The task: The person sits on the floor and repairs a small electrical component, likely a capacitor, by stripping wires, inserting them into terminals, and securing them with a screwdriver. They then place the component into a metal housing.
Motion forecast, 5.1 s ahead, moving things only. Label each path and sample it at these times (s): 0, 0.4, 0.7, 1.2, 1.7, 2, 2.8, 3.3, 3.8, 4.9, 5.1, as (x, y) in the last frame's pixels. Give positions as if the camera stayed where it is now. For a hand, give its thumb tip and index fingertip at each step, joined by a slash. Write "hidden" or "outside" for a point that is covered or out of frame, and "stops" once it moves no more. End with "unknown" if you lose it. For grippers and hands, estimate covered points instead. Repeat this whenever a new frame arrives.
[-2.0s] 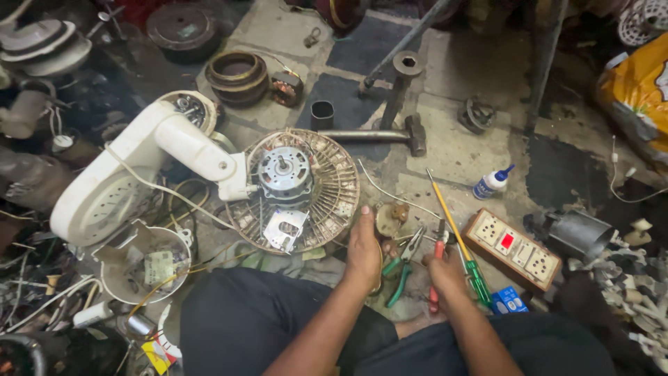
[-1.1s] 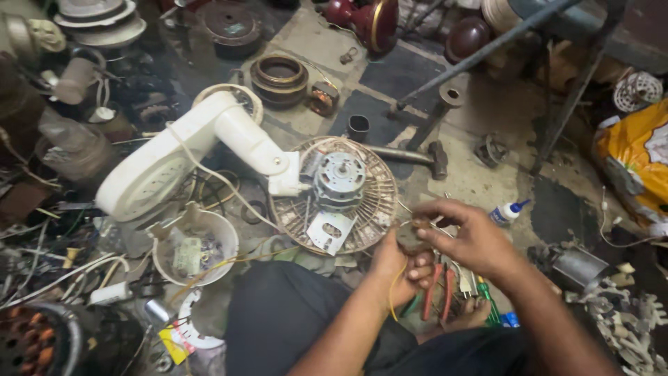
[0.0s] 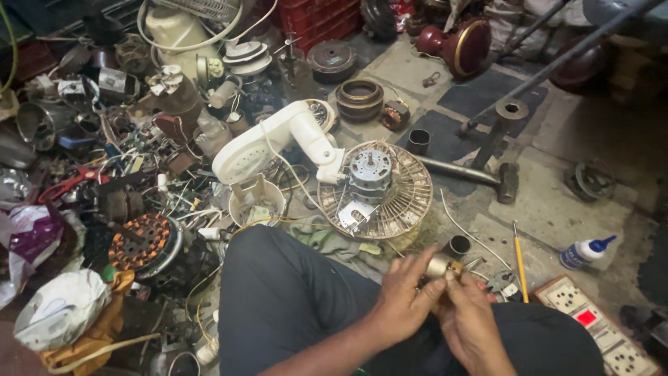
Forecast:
small round motor with yellow label: (440, 266) (456, 282) (442, 279) (439, 280) (439, 281) (438, 283) (417, 257) (413, 258) (412, 256) (408, 255) (405, 255)
metal mounting bracket: (356, 216) (356, 216) (349, 232) (350, 232) (354, 236) (356, 237) (403, 240) (410, 242) (404, 243) (398, 244) (396, 242)
left hand: (442, 283)/(436, 249) (338, 245)/(320, 220) (338, 232)/(327, 222) (343, 233)/(333, 227) (344, 237)/(334, 228) (349, 240)/(335, 228) (391, 254)/(390, 250) (388, 261)/(389, 252) (388, 266)/(389, 252) (385, 267)/(379, 258) (379, 265)/(376, 248)
right hand: (450, 274)/(438, 258) (460, 277)/(452, 272) (432, 298)/(442, 267) (428, 290)/(439, 269) (433, 285)/(436, 272) (430, 288)/(436, 273) (415, 265)/(428, 252) (433, 255)/(412, 264) (430, 245)/(412, 265) (395, 266)/(404, 248) (394, 267)/(405, 256)

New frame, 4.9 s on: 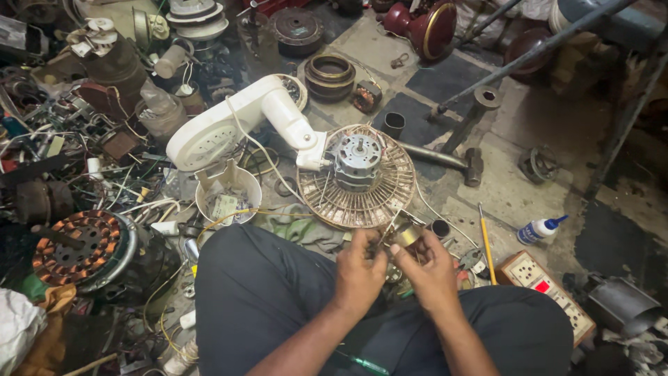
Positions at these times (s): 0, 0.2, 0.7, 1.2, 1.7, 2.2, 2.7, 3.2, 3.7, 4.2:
small round motor with yellow label: (407, 236) (402, 235) (406, 237) (395, 238) (388, 236) (376, 241) (375, 255) (384, 240) (380, 242) (378, 242)
metal mounting bracket: (398, 225) (396, 222) (395, 221) (387, 224) (376, 222) (363, 236) (369, 240) (374, 231) (372, 229) (376, 224)
left hand: (383, 248)/(377, 238) (377, 245)/(376, 227) (376, 234)/(386, 215) (375, 232)/(385, 212) (364, 228)/(375, 212) (347, 218)/(371, 218) (357, 216)/(381, 238) (357, 220)/(378, 226) stops
right hand: (395, 247)/(402, 228) (391, 247)/(402, 236) (397, 252)/(407, 223) (390, 250)/(398, 225) (390, 245)/(394, 232) (382, 260)/(383, 226) (394, 263)/(381, 247) (387, 261)/(392, 225) (383, 260)/(382, 227) (378, 254)/(385, 226)

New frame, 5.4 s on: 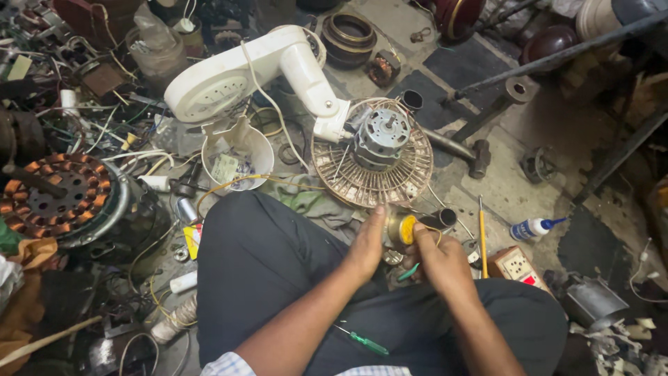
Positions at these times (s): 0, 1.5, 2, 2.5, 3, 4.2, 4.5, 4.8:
small round motor with yellow label: (403, 230) (400, 217) (411, 221) (414, 217) (402, 215) (417, 216) (416, 220) (404, 220)
metal mounting bracket: (390, 223) (392, 208) (396, 214) (399, 207) (386, 207) (399, 205) stops
left hand: (375, 208)/(395, 211) (364, 191)/(399, 198) (376, 198)/(401, 199) (376, 199)/(393, 194) (368, 194)/(389, 190) (381, 201)/(403, 190) (383, 206)/(404, 195) (386, 209)/(403, 195)
right hand: (418, 225)/(408, 250) (434, 238)/(441, 205) (413, 239)/(407, 205) (393, 225)/(430, 210) (386, 224)/(415, 203) (400, 225)/(422, 223) (400, 225)/(429, 234) (408, 242)/(437, 219)

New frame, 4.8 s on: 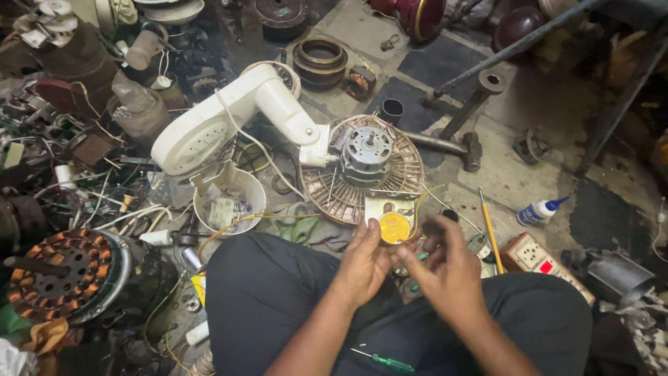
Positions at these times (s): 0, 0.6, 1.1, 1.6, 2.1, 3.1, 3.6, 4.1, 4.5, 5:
small round motor with yellow label: (394, 228) (404, 231) (397, 232) (391, 231) (426, 192) (428, 198) (425, 194) (421, 196) (413, 188) (414, 192)
metal mounting bracket: (388, 213) (391, 217) (388, 217) (391, 216) (429, 180) (430, 183) (428, 178) (424, 181) (411, 177) (413, 181)
left hand: (374, 221)/(389, 203) (370, 223)/(395, 218) (391, 239)/(396, 218) (385, 232)/(387, 216) (422, 189)/(429, 178) (428, 195)/(428, 183) (426, 192)/(426, 178) (424, 196)/(421, 184) (411, 194)/(405, 178) (413, 196)/(408, 182)
right hand: (400, 251)/(425, 222) (395, 251)/(413, 212) (395, 255)/(407, 211) (486, 242)/(499, 220) (477, 213)/(468, 202) (448, 207)/(443, 208) (441, 214)/(441, 204) (440, 208)/(438, 208) (530, 183)/(530, 176) (476, 204)/(475, 203)

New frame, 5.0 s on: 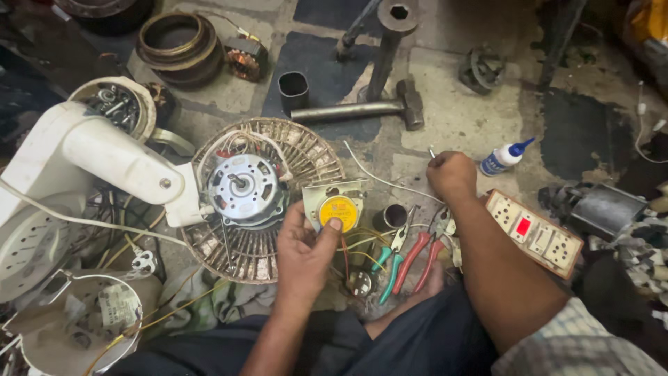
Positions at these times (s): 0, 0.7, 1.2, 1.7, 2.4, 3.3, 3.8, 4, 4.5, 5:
small round motor with yellow label: (338, 214) (341, 212) (340, 213) (347, 212) stops
metal mounting bracket: (333, 201) (336, 199) (337, 198) (342, 198) stops
left hand: (337, 222)/(328, 203) (340, 219)/(331, 200) (338, 220)/(331, 200) (345, 220)/(340, 200) (350, 222)/(344, 204) (346, 215)/(336, 192) (347, 220)/(335, 188) stops
right hand: (431, 168)/(430, 165) (446, 199)/(448, 193) (434, 207)/(439, 193) (431, 160)/(437, 150) (384, 216)/(378, 213) (394, 201)/(388, 191) (382, 218)/(380, 206) (377, 220)/(377, 209) (378, 222)/(376, 208) (375, 225)/(371, 211)

